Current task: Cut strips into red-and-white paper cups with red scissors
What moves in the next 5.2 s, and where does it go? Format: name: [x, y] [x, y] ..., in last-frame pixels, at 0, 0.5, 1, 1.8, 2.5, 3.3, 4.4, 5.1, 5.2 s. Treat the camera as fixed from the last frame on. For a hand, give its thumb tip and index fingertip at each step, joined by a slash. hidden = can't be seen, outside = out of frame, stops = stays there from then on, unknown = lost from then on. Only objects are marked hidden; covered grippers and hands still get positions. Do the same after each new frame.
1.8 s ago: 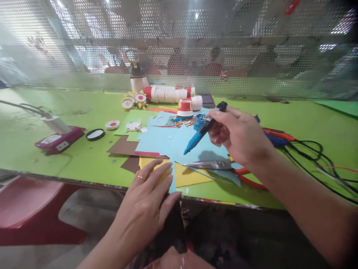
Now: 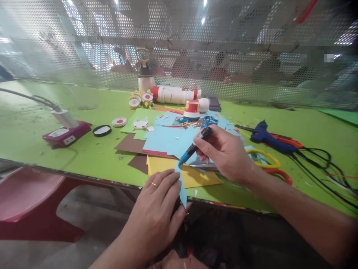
right hand: [194, 140]/[199, 144] [193, 141]/[197, 144] [194, 141]/[198, 144] [193, 141]/[201, 146] [199, 138]/[203, 142] [192, 144]/[198, 148] [192, 149]/[194, 150] [193, 152]/[194, 151] [194, 149]/[195, 150]

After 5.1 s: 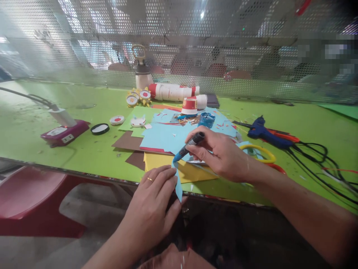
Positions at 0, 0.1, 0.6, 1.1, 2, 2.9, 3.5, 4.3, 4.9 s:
blue and black marker pen: [188, 148] [188, 146] [191, 143] [233, 108] [202, 136] [187, 145] [186, 144] [202, 133] [195, 141]
right hand: [187, 147]/[188, 147] [188, 144]/[190, 145] [189, 140]/[194, 141] [242, 89]/[245, 99] [203, 121]/[210, 129] [184, 140]/[194, 143] [181, 137]/[195, 142] [203, 118]/[214, 130] [190, 133]/[201, 139]

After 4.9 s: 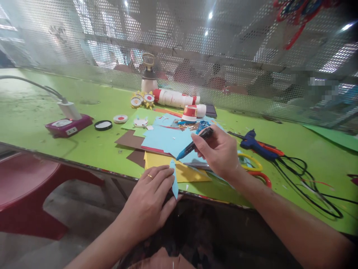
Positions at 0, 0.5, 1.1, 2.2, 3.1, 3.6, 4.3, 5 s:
blue and black marker pen: [194, 144] [189, 148] [189, 149] [188, 150] [184, 148] [211, 132] [237, 101] [213, 123]
right hand: [191, 136]/[200, 143] [184, 144]/[196, 149] [182, 146]/[197, 151] [183, 147]/[198, 152] [175, 144]/[190, 148] [209, 121]/[220, 136] [241, 91]/[243, 102] [226, 123]/[224, 127]

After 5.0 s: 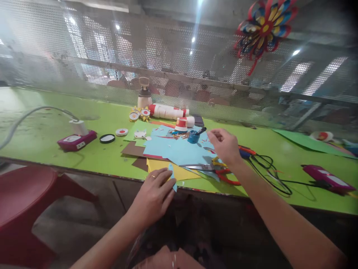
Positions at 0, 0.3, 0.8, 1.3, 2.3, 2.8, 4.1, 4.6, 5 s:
small light blue paper cutout: [173, 178] [170, 173] [185, 163] [189, 165] [189, 152] [193, 151] [190, 141] stops
left hand: [171, 189]/[177, 182] [170, 185]/[177, 179] [180, 182]/[190, 173] [172, 170]/[181, 159] [149, 137]/[150, 138] [156, 131]/[155, 132] [192, 141]/[189, 141] [192, 140]/[186, 143] [192, 140]/[185, 145]
right hand: [208, 132]/[207, 135] [187, 171]/[188, 176] [186, 164]/[186, 178] [186, 156]/[188, 165] [184, 144]/[188, 154] [189, 144]/[191, 151] stops

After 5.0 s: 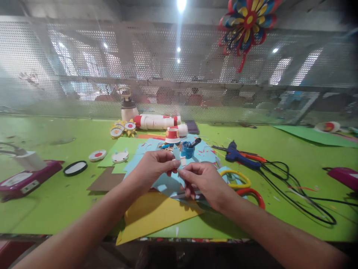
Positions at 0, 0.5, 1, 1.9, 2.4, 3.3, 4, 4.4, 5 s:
small light blue paper cutout: [177, 161] [173, 158] [174, 158] [173, 155] [169, 151] [167, 152] [168, 148] [171, 149] [171, 151]
dark blue hot glue gun: [239, 157] [239, 157] [239, 157] [239, 157] [239, 157] [260, 131] [207, 153] stops
left hand: [182, 163]/[174, 170] [178, 159]/[172, 166] [180, 162]/[173, 166] [179, 161]/[174, 167] [174, 157]/[170, 161] [173, 156]/[168, 159] [171, 155]/[168, 155] [173, 157]/[170, 156] [176, 158]/[174, 161]
right hand: [176, 170]/[179, 179] [175, 172]/[181, 182] [175, 175]/[181, 182] [179, 167]/[184, 180] [239, 133]/[236, 140] [249, 137]/[251, 133] [207, 166]/[207, 169] [208, 166]/[207, 171] [207, 168]/[208, 173]

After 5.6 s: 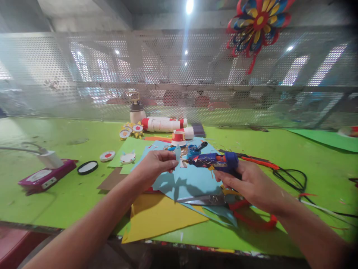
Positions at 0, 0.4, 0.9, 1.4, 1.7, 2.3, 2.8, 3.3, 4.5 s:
small light blue paper cutout: [178, 155] [177, 156] [178, 155] [176, 153] [176, 153] [178, 156] [186, 167] [189, 174] [188, 176]
dark blue hot glue gun: [215, 161] [215, 162] [216, 163] [248, 149] [251, 157] [249, 167] stops
left hand: [183, 164]/[181, 165] [183, 164]/[178, 168] [183, 164]/[178, 166] [182, 161]/[176, 160] [181, 162]/[177, 159] [183, 165]/[180, 163] [189, 173]/[187, 174] [189, 171]/[189, 169] [192, 176]/[187, 170]
right hand: [215, 174]/[213, 175] [216, 176]/[214, 177] [216, 176]/[214, 178] [238, 159]/[237, 161] [246, 161]/[247, 157] [249, 158]/[246, 155] [187, 163]/[189, 168] [191, 161]/[195, 167] [189, 164]/[193, 169]

